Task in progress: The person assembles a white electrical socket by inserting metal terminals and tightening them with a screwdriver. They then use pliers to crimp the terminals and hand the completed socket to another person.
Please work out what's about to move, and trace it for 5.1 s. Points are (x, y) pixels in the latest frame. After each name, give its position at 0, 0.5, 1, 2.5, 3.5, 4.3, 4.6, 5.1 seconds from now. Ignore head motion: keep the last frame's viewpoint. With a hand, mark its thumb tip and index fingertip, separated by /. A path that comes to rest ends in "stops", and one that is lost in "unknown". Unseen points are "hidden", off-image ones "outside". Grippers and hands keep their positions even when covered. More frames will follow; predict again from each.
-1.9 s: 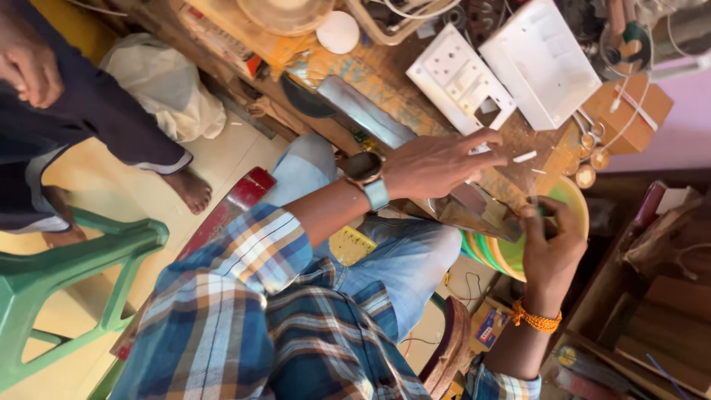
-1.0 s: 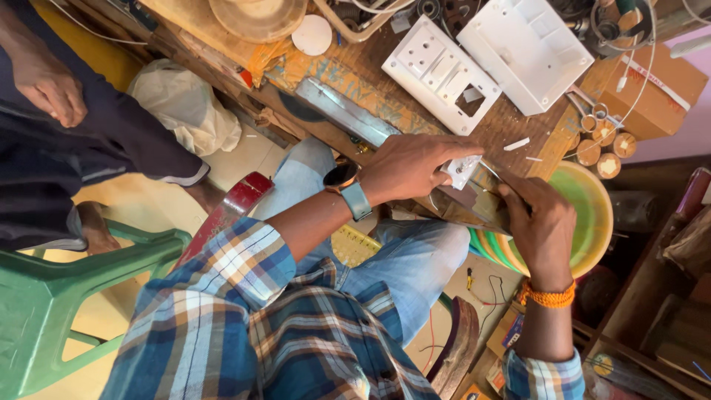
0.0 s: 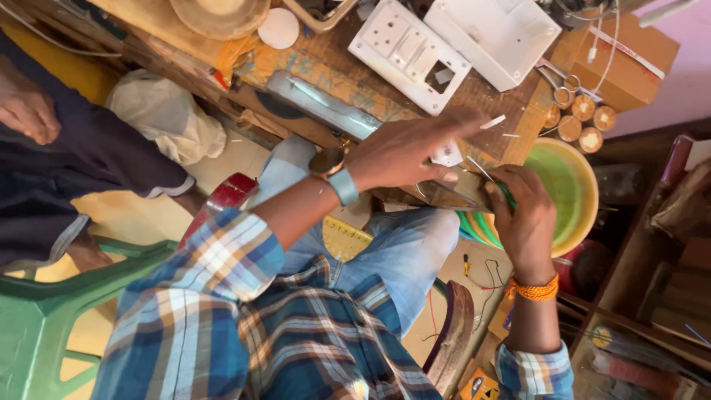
green-handled screwdriver: (495, 184) (477, 169) (496, 159) hidden (513, 126) (524, 127) (535, 132) (521, 137)
small white socket module: (447, 153) (447, 154) (450, 145) (466, 141) (493, 113) (506, 106) (519, 116) (499, 114)
clear plastic wrapper: (447, 153) (447, 154) (450, 145) (465, 141) (489, 112) (500, 106) (511, 118) (488, 114)
left hand: (451, 182)/(476, 120) (437, 166)/(456, 142) (444, 155)/(459, 125) (478, 128)/(476, 115) (486, 134)/(502, 85) (337, 12)/outside (347, 44)/(358, 25) (476, 136)/(478, 94)
right hand: (496, 187)/(497, 172) (486, 183)/(481, 168) (507, 169)/(498, 153) (469, 140)/(476, 106) (515, 118)/(510, 91) (509, 117)/(529, 84) (529, 130)/(537, 98) (483, 131)/(524, 103)

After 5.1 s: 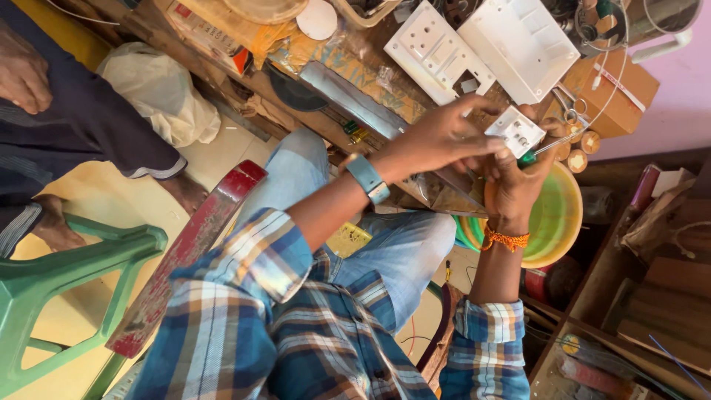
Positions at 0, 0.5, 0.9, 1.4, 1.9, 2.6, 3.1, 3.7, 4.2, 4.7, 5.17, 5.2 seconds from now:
green-handled screwdriver: (533, 154) (516, 149) (533, 149) (505, 158) (530, 155) (523, 162) (523, 159) (421, 165) (403, 183) (470, 188) (426, 197) (424, 198)
small white socket module: (514, 132) (494, 132) (517, 136) (493, 127) (510, 137) (513, 145) (524, 135) (395, 183) (380, 182) (416, 178) (376, 180) (375, 181)
white switchboard faceplate: (440, 58) (440, 58) (440, 58) (440, 58) (440, 58) (450, 73) (439, 116) (347, 184) (339, 197) (341, 179) (345, 203) (343, 203)
clear plastic wrapper: (508, 131) (485, 133) (493, 136) (486, 124) (425, 179) (416, 159) stops
left hand: (494, 150)/(494, 111) (450, 138)/(490, 100) (485, 135)/(503, 121) (488, 124)/(475, 118) (444, 166)/(429, 155) (405, 95)/(474, 30) (429, 164)/(439, 59) (367, 218)/(360, 145) (368, 221)/(352, 161) (367, 210)/(347, 135) (354, 189)/(342, 175) (353, 190)/(342, 177)
right hand: (501, 146)/(537, 125) (510, 137)/(502, 128) (550, 141)/(525, 129) (474, 137)/(508, 116) (533, 139)/(539, 118) (536, 151)/(534, 114) (534, 142)/(533, 127) (406, 178)/(405, 158) (382, 211)/(371, 161) (425, 176)/(432, 165) (399, 180)/(409, 179) (396, 180)/(408, 180)

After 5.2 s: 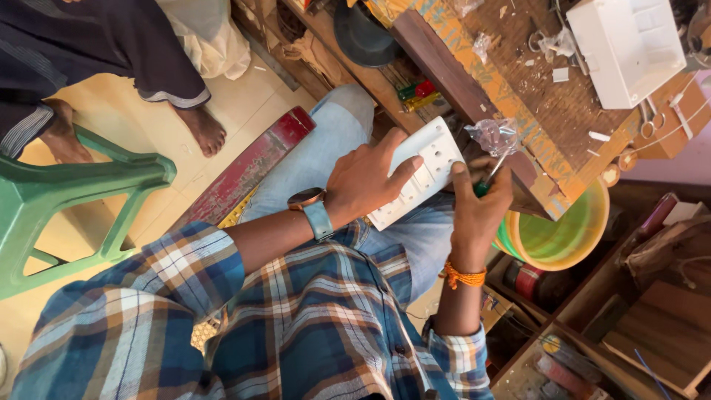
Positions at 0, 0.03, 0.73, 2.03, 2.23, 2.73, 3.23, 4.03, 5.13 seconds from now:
green-handled screwdriver: (485, 183) (483, 184) (434, 196) (393, 202) (388, 205) (381, 194) (422, 220) (533, 53) (554, 131)
small white socket module: (439, 156) (438, 156) (410, 161) (363, 171) (360, 179) (356, 171) (337, 206) (329, 216) (329, 216)
white switchboard faceplate: (413, 173) (413, 174) (387, 176) (337, 185) (334, 192) (330, 185) (315, 208) stops
tiny clear screw packet: (482, 46) (482, 46) (482, 46) (482, 46) (482, 46) (482, 46) (482, 46) hidden (504, 115)
left hand: (419, 160)/(404, 144) (418, 162)/(403, 146) (393, 166)/(398, 136) (352, 171)/(350, 154) (351, 175)/(349, 160) (344, 169)/(342, 150) (330, 208)/(345, 193) (354, 181)/(356, 165) (502, 111)/(491, 110)
right hand: (462, 160)/(471, 162) (460, 160)/(471, 162) (415, 180)/(418, 170) (375, 188)/(375, 168) (366, 194)/(370, 176) (358, 184)/(360, 174) (398, 218)/(396, 204) (507, 44)/(513, 16) (497, 125)/(533, 89)

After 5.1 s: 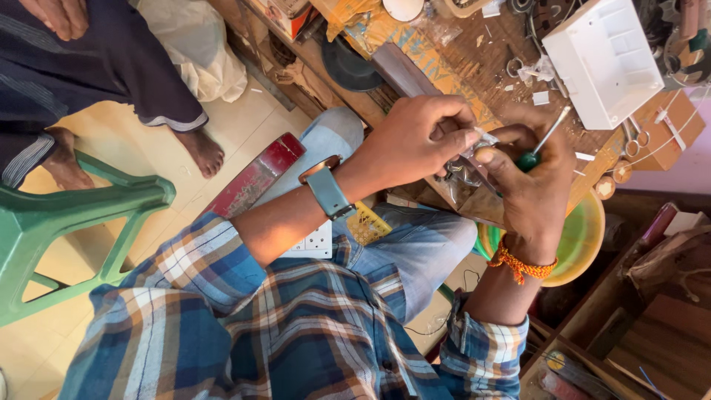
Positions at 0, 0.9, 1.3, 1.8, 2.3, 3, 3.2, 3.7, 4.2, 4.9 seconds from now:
green-handled screwdriver: (532, 156) (486, 184) (467, 159) (496, 166) (461, 159) (490, 160) (493, 161) (493, 156) (522, 141) (557, 122)
tiny clear screw packet: (484, 139) (469, 96) (469, 102) (515, 164) (467, 133) (454, 146) (454, 141) (460, 140) (466, 114) (474, 84)
left hand: (478, 137)/(470, 135) (461, 106)/(463, 98) (465, 109)/(467, 109) (500, 178)/(498, 170) (465, 138)/(474, 129) (454, 150)/(461, 115) (462, 152)/(466, 127) (465, 138)/(467, 132) (474, 159)/(475, 162) (469, 84)/(480, 74)
right hand: (476, 150)/(509, 114) (502, 155)/(522, 118) (467, 159)/(468, 133) (505, 175)/(475, 180) (475, 154)/(453, 161) (452, 157)/(470, 139) (461, 158)/(467, 148) (465, 146)/(466, 140) (559, 125)/(553, 125) (541, 110)/(549, 94)

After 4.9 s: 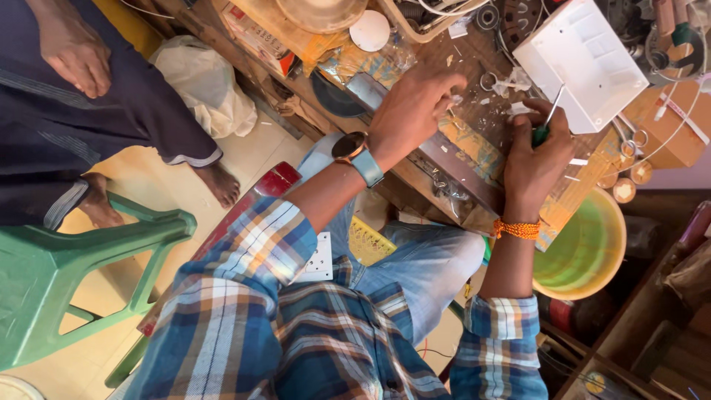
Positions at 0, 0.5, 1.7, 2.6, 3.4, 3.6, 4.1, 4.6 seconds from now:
green-handled screwdriver: (543, 130) (504, 136) (499, 215) (529, 201) (538, 204) (545, 198) (539, 198) (541, 187)
tiny clear screw packet: (455, 100) (460, 27) (448, 77) stops
left hand: (449, 101)/(458, 91) (457, 67)/(462, 32) (493, 190)/(499, 177) (513, 179)/(523, 164) (517, 182)/(524, 169) (515, 178)/(522, 166) (517, 180)/(524, 165) (537, 159)/(532, 146)
right hand: (525, 119)/(531, 103) (481, 128)/(490, 121) (532, 181)/(498, 203) (533, 177)/(518, 183) (548, 178)/(523, 186) (534, 179)/(528, 181) (544, 172)/(525, 184) (541, 159)/(531, 162)

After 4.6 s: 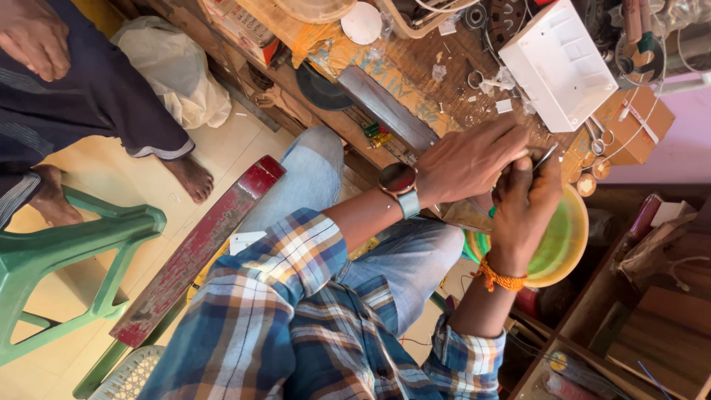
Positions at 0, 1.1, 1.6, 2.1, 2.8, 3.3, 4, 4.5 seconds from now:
green-handled screwdriver: (522, 180) (507, 174) (503, 171) (510, 173) (512, 185) (399, 245) (365, 235) (351, 225)
small white socket module: hidden hidden hidden hidden (303, 249) (303, 256) (337, 232) (330, 224)
white switchboard faceplate: (247, 241) (247, 241) (247, 241) (262, 247) (281, 254) (272, 266) (300, 252) (297, 242)
left hand: (518, 154)/(514, 141) (507, 139)/(506, 116) (504, 134)/(506, 118) (507, 123)/(490, 127) (301, 249)/(297, 225) (300, 245)/(306, 237) (330, 220)/(330, 209) (327, 219)/(329, 202)
right hand: (523, 153)/(513, 156) (513, 142)/(504, 141) (508, 138)/(502, 144) (525, 142)/(518, 146) (516, 156)/(514, 159) (381, 229)/(382, 226) (343, 229)/(346, 221) (338, 217)/(341, 212)

